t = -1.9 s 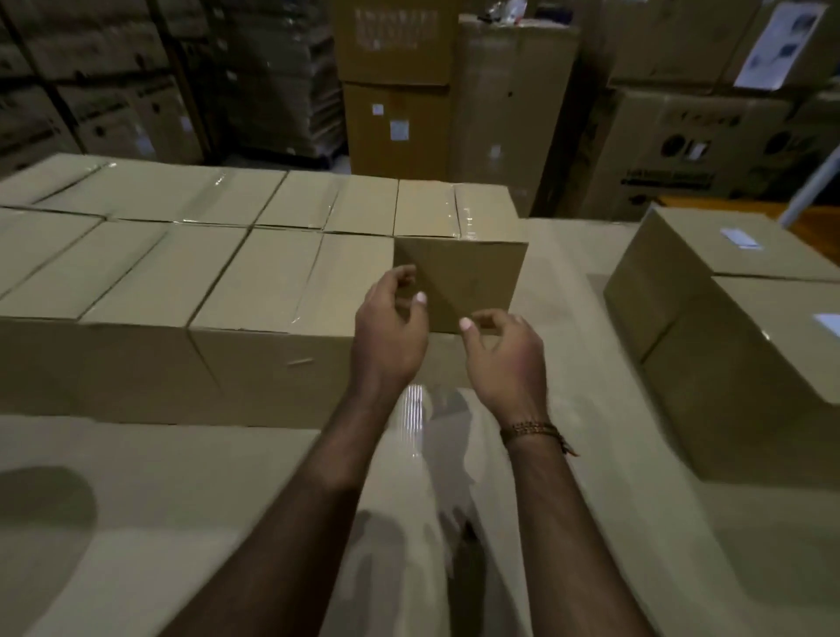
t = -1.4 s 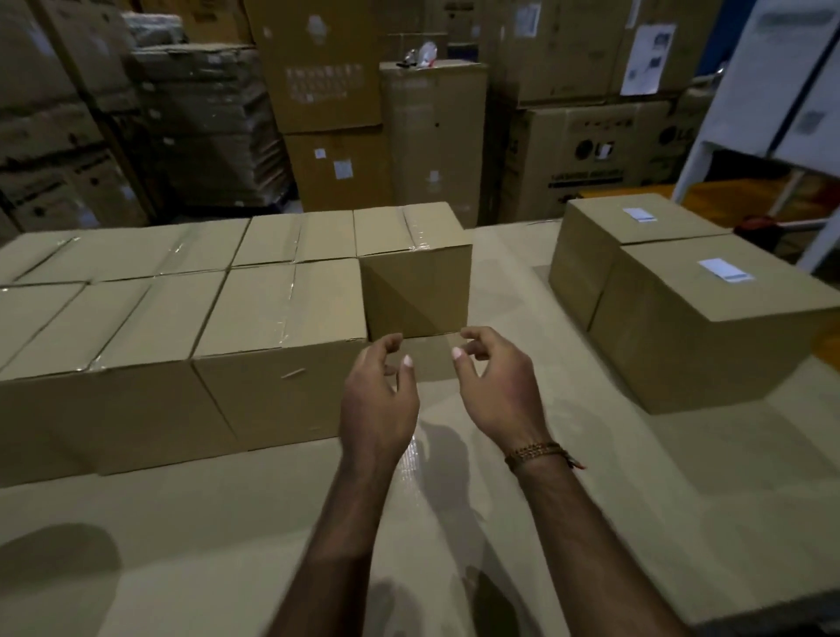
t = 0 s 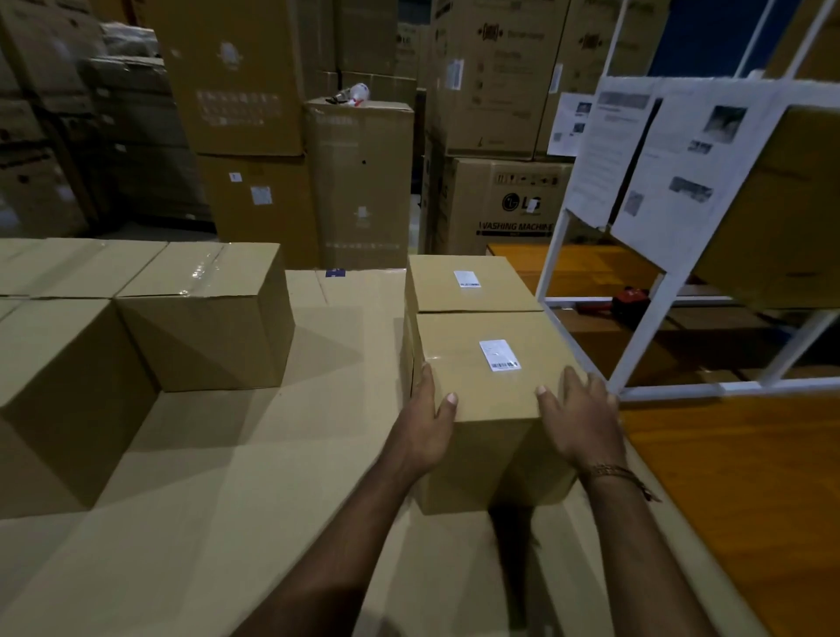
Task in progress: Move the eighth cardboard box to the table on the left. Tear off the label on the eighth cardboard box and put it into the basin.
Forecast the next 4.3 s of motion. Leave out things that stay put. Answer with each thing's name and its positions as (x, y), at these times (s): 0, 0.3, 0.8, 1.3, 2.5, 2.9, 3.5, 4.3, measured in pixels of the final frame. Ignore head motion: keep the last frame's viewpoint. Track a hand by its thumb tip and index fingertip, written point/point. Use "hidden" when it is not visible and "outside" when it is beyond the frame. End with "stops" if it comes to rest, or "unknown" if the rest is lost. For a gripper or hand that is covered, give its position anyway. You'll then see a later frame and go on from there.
brown cardboard box: (495, 407) (497, 408) (453, 436) (298, 526) outside stops
white barcode label with clear tape: (499, 355) (499, 355) (458, 378) (302, 440) outside stops
left hand: (452, 394)/(426, 360) (451, 396)/(425, 359) (402, 428)/(385, 389) (158, 532)/(168, 477) outside outside outside outside
right hand: (542, 386)/(571, 367) (545, 390)/(570, 369) (502, 419)/(542, 386) (364, 481)/(413, 463) (6, 566)/(43, 529) outside/(43, 504) (41, 516)/(44, 517) (47, 517)/(24, 535)

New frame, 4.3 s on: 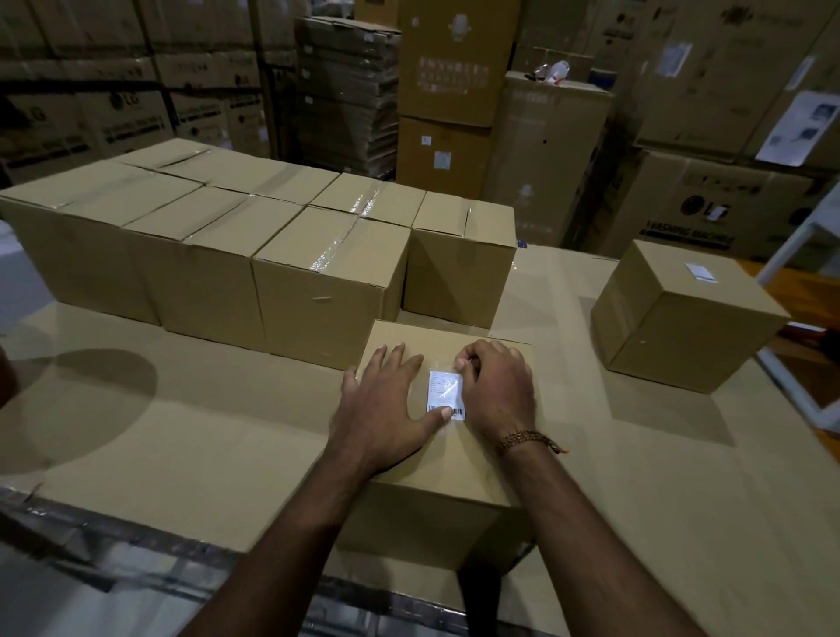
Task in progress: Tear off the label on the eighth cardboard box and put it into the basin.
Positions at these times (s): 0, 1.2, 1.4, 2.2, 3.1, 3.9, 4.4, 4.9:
left hand: (450, 402)/(421, 347) (454, 407)/(441, 365) (455, 408)/(443, 372) (451, 413)/(429, 399) (438, 403)/(423, 384) (435, 396)/(412, 392) (435, 399)/(410, 391) (422, 407)/(414, 385)
right hand: (470, 363)/(463, 370) (473, 361)/(466, 368) (474, 359)/(468, 366) (462, 355)/(469, 325) (451, 412)/(470, 410) (451, 414)/(488, 417) (452, 411)/(468, 417) (443, 416)/(455, 413)

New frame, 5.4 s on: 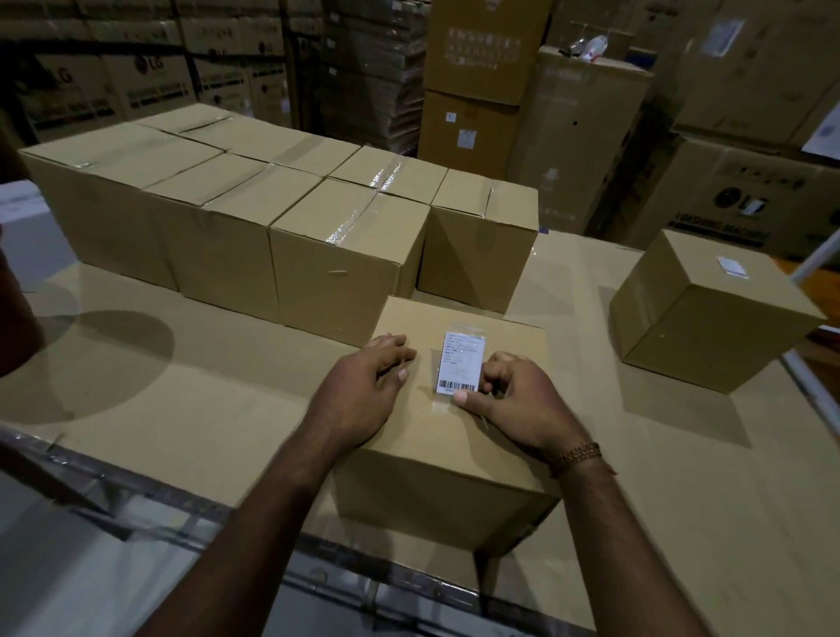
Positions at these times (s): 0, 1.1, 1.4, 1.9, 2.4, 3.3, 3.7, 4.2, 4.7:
white barcode label with clear tape: (461, 364) (461, 360) (468, 353) (407, 330) (169, 248) outside outside outside outside
left hand: (400, 370)/(412, 347) (400, 370)/(412, 351) (401, 369)/(414, 350) (367, 328)/(378, 335) (63, 273)/(80, 278) outside outside outside outside
right hand: (453, 392)/(460, 386) (458, 390)/(460, 380) (466, 385)/(457, 366) (404, 356)/(395, 341) (181, 273)/(158, 264) outside outside outside outside

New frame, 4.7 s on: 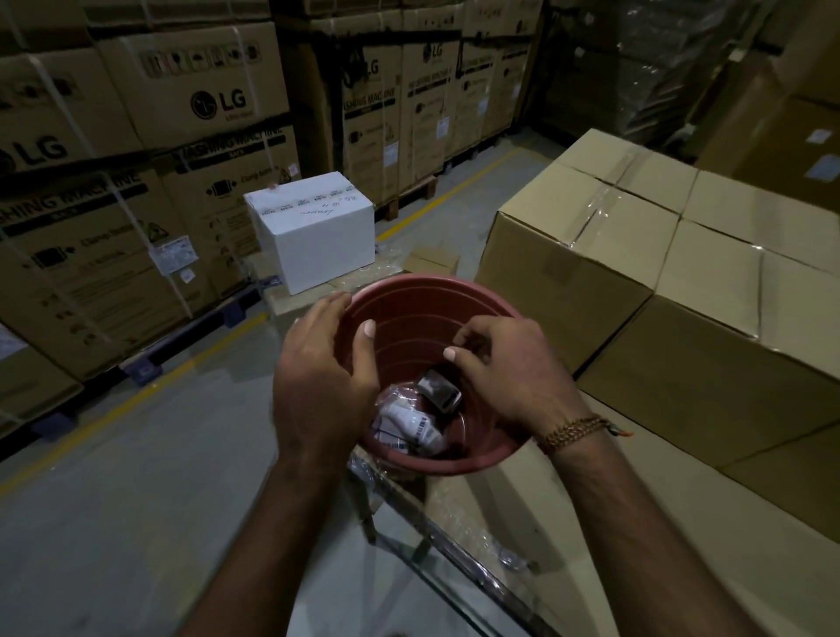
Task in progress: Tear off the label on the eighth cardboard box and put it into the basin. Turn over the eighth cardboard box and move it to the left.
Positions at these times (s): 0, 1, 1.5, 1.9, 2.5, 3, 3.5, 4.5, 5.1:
left hand: (362, 325)/(345, 299) outside outside outside outside outside outside outside outside
right hand: (446, 346)/(457, 349) outside outside outside unknown

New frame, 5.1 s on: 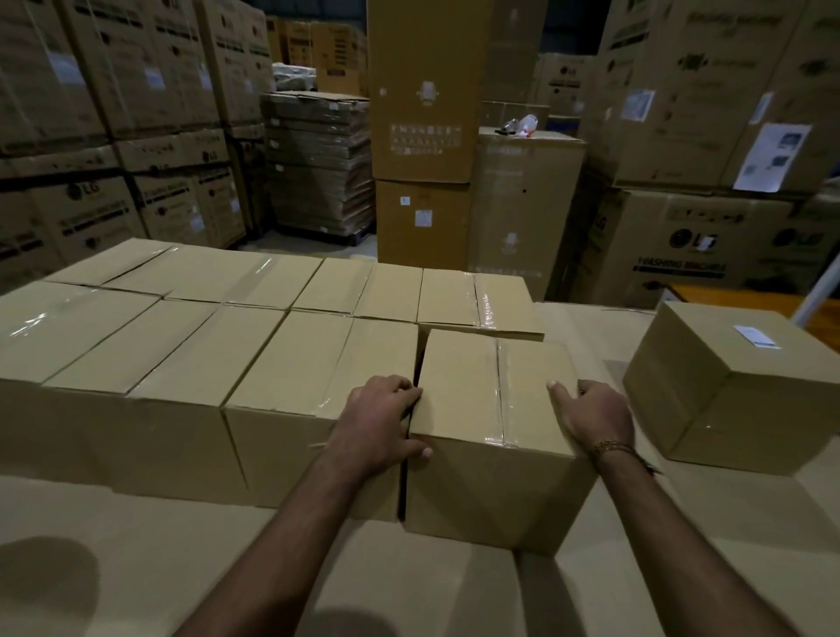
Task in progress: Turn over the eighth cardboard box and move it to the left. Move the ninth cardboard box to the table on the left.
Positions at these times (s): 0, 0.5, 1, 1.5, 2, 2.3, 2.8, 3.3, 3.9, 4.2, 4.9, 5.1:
brown cardboard box: (496, 436) (493, 424) (492, 427) (490, 409) stops
brown cardboard box: (739, 386) (739, 386) (739, 386) (739, 386) (739, 386) (746, 385) (790, 389) outside outside outside outside outside
white barcode label with clear tape: (756, 336) (756, 336) (756, 336) (756, 336) (756, 336) (756, 336) (804, 369) outside outside outside outside outside
left hand: (433, 447)/(420, 377) (430, 441)/(419, 386) (437, 429)/(423, 377) (656, 385)/(625, 358) (769, 351)/(723, 333) (748, 350)/(708, 348) (764, 417)/(757, 400) (818, 510)/(773, 517) outside outside outside outside/(321, 613)
right hand: (554, 380)/(566, 404) (542, 371)/(558, 398) (571, 369)/(583, 375) (722, 405)/(725, 408) outside (823, 361)/outside outside outside outside outside outside outside

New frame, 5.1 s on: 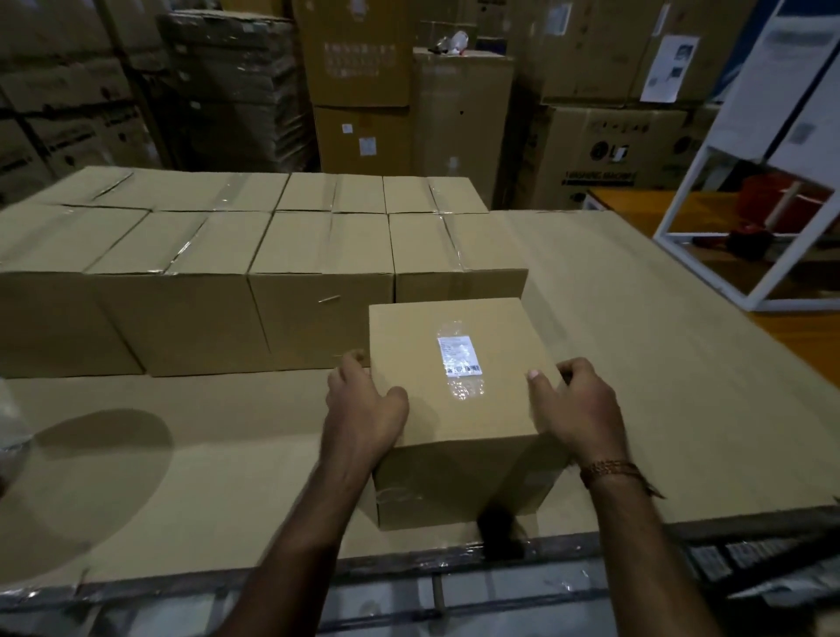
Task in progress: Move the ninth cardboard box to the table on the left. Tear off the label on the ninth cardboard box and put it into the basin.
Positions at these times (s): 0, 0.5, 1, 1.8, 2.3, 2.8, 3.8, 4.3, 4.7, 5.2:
left hand: (396, 389)/(366, 358) (463, 375)/(410, 327) (463, 380)/(412, 328) (464, 381)/(410, 328) (464, 382)/(412, 328) (464, 381)/(411, 327) (463, 381)/(412, 328) (464, 379)/(410, 327) (464, 379)/(410, 327) (453, 385)/(410, 327)
right hand: (536, 370)/(558, 367) (467, 327)/(471, 311) (463, 324)/(461, 322) (465, 322)/(465, 328) (467, 321)/(466, 329) (451, 330)/(465, 325) (464, 314)/(457, 316) (469, 377)/(488, 287) (466, 372)/(459, 352) (465, 372)/(459, 354)

